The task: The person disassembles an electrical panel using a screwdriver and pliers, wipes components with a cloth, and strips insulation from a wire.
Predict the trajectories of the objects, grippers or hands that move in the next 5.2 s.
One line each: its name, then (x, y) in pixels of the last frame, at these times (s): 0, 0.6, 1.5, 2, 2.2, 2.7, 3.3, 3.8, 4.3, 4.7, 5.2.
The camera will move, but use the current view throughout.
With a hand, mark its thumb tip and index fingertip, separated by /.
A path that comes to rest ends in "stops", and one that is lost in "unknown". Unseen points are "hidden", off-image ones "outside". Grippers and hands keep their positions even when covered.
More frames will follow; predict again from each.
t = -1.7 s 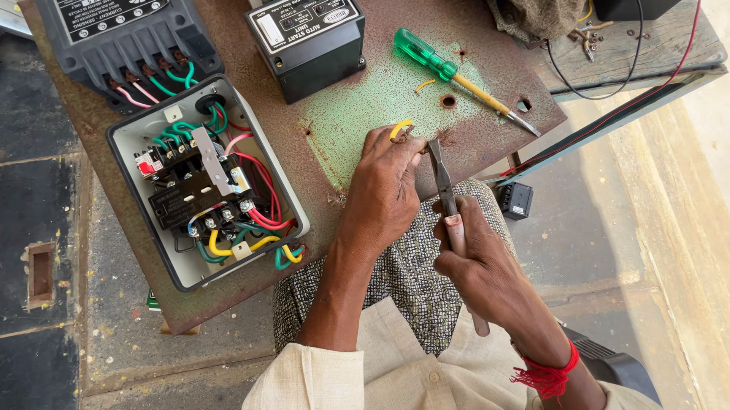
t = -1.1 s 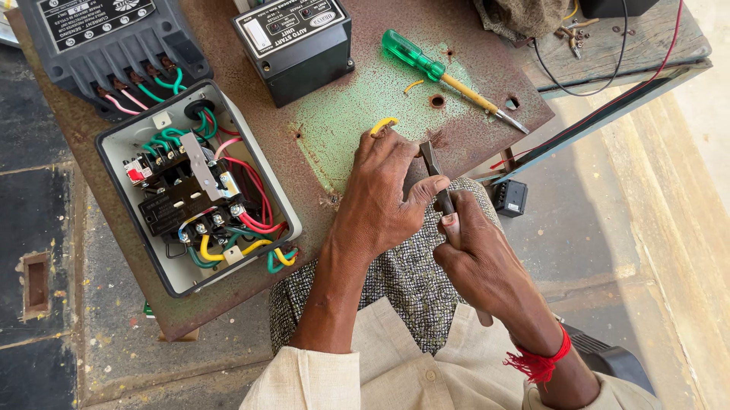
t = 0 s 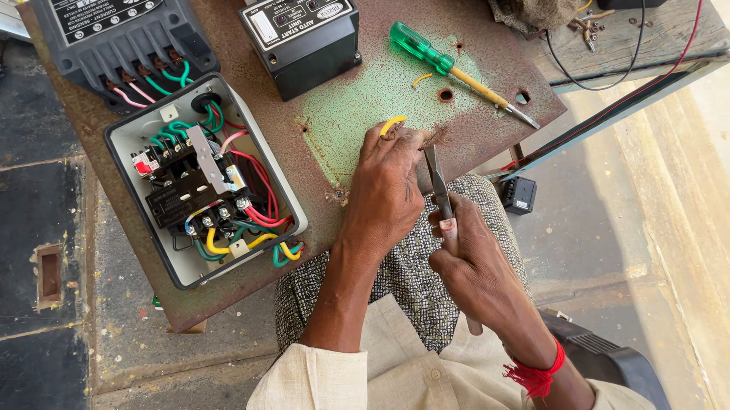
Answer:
metal pliers: (447, 220) (450, 212) (455, 227) (447, 215) (439, 218) (501, 200) (531, 180) (493, 187) (500, 215) (521, 209) (490, 200)
left hand: (413, 156)/(422, 131) (422, 169)/(420, 130) (413, 156)/(420, 140) (426, 170)/(422, 145) (448, 161)/(421, 148) (418, 173)/(422, 132) (408, 167)/(417, 160) (411, 166)/(417, 159) (409, 161)/(416, 158) (406, 165)/(413, 160) (409, 167)/(414, 162)
right hand: (439, 257)/(442, 199) (437, 246)/(440, 221) (438, 262)/(432, 210) (428, 241)/(427, 231) (418, 243)/(417, 218) (491, 223)/(473, 181) (512, 203)/(508, 168) (503, 197)/(493, 173) (502, 241)/(486, 227) (526, 234)/(508, 194) (495, 216)/(490, 194)

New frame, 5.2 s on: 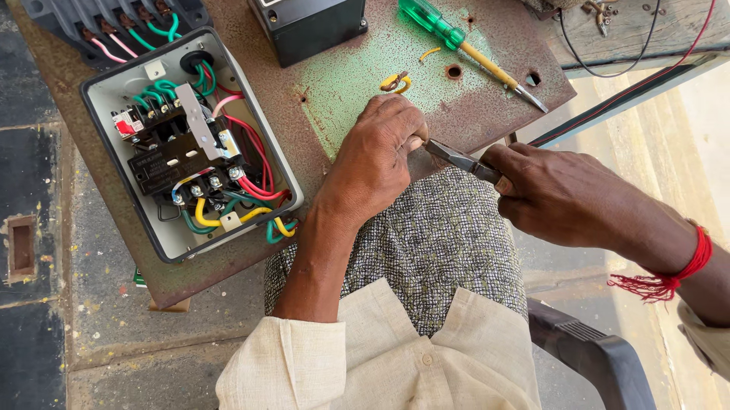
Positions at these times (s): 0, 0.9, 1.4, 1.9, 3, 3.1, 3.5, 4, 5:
metal pliers: (496, 179) (533, 199) (509, 196) (506, 205) (474, 181) (470, 175) (468, 180) (461, 181) (456, 182)
left hand: (414, 141)/(420, 136) (421, 146)/(423, 140) (419, 143)/(422, 141) (420, 140)/(419, 136) (466, 148)/(431, 123) (471, 142)/(428, 129) (424, 120)/(429, 104) (467, 150)/(426, 132) (464, 148)/(423, 134)
right hand: (500, 195)/(496, 173) (522, 225)/(514, 179) (500, 221)/(490, 176) (509, 235)/(514, 218) (461, 204)/(463, 183) (456, 200)/(455, 183) (450, 202)/(448, 177) (448, 202)/(444, 170) (439, 202)/(432, 182)

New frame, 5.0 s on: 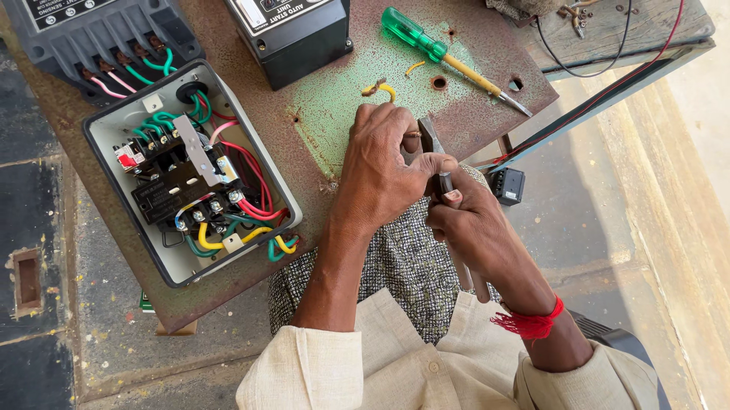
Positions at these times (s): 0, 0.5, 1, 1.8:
metal pliers: (447, 192) (474, 210) (445, 198) (448, 198)
left hand: (453, 160)/(412, 149) (410, 145)/(420, 120) (410, 137)/(415, 122) (405, 141)/(413, 126)
right hand: (432, 214)/(424, 194) (456, 227)/(450, 202) (438, 218)/(442, 195) (435, 219)/(440, 203)

